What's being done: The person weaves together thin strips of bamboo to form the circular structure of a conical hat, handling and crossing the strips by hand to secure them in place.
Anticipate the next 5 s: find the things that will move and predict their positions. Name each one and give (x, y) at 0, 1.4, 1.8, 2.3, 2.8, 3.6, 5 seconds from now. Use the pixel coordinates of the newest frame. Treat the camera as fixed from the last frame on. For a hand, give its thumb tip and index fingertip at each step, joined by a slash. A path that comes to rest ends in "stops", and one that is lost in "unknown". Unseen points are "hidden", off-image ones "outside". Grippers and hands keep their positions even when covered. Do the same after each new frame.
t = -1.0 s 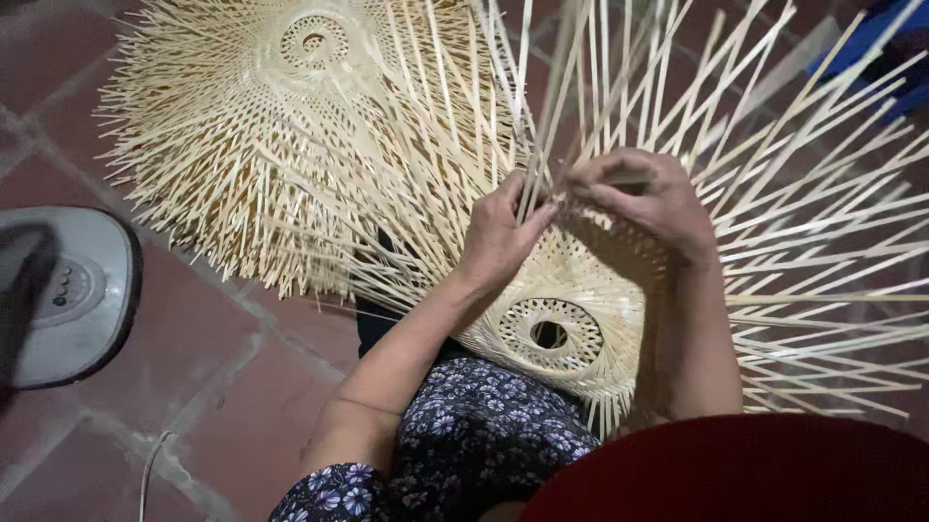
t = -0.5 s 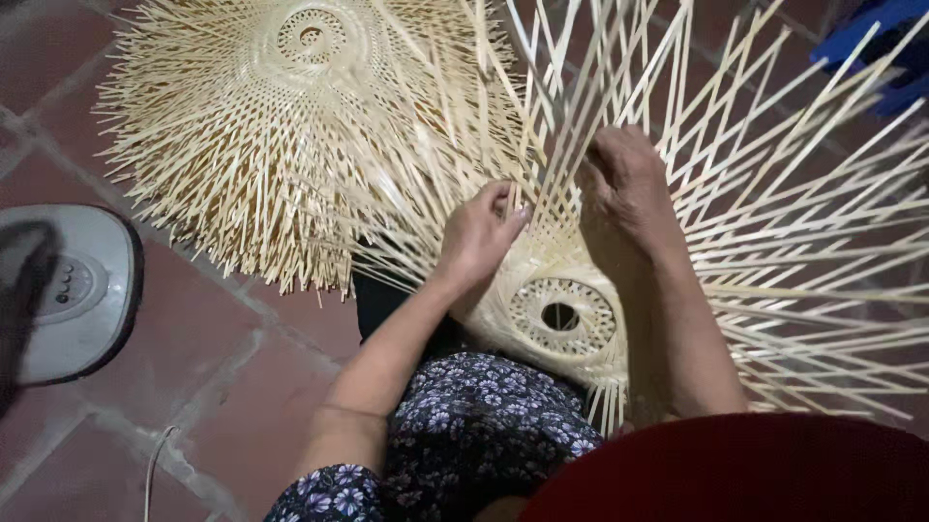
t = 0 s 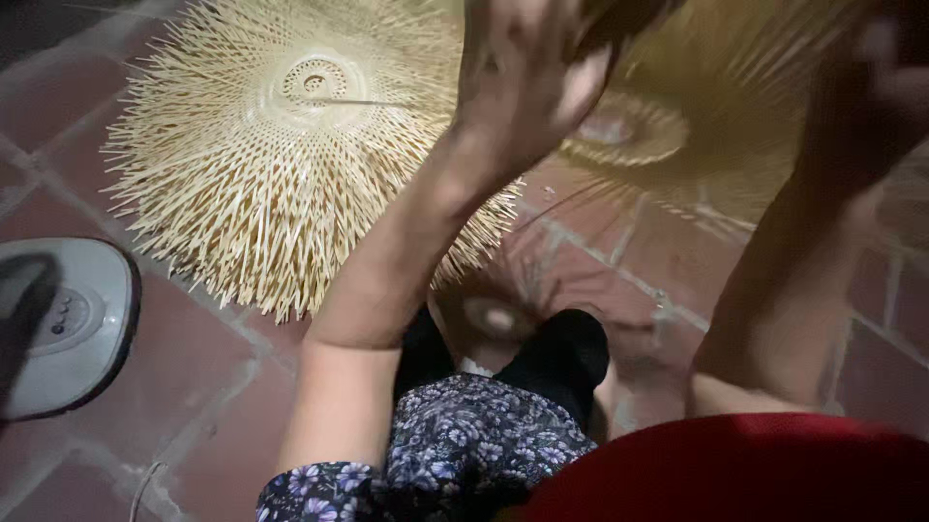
woven bamboo hat frame with long loose strips: (653, 101) (554, 300) stops
right hand: (766, 65)/(767, 55) (604, 213)/(609, 208) (614, 227)/(624, 222) (597, 199)/(596, 195) (556, 228)/(567, 219) (581, 214)/(581, 205) (555, 228)/(565, 208)

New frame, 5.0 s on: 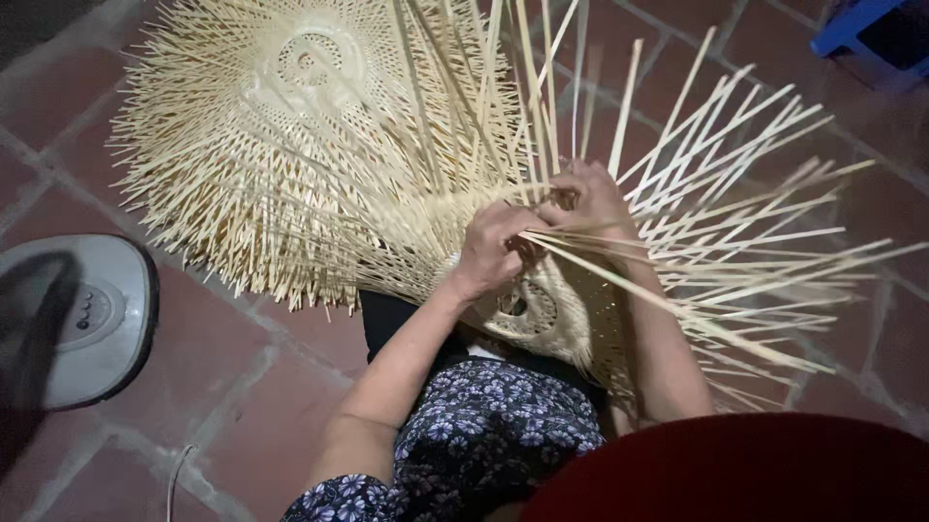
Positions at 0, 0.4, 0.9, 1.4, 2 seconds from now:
left hand: (555, 244)/(551, 236) (533, 218)/(523, 207) (534, 227)/(528, 225) (536, 233)/(530, 226) (527, 234)/(526, 227)
right hand: (544, 210)/(553, 189) (601, 222)/(582, 199) (563, 182)/(563, 175) (554, 216)/(551, 210) (555, 175)/(562, 166)

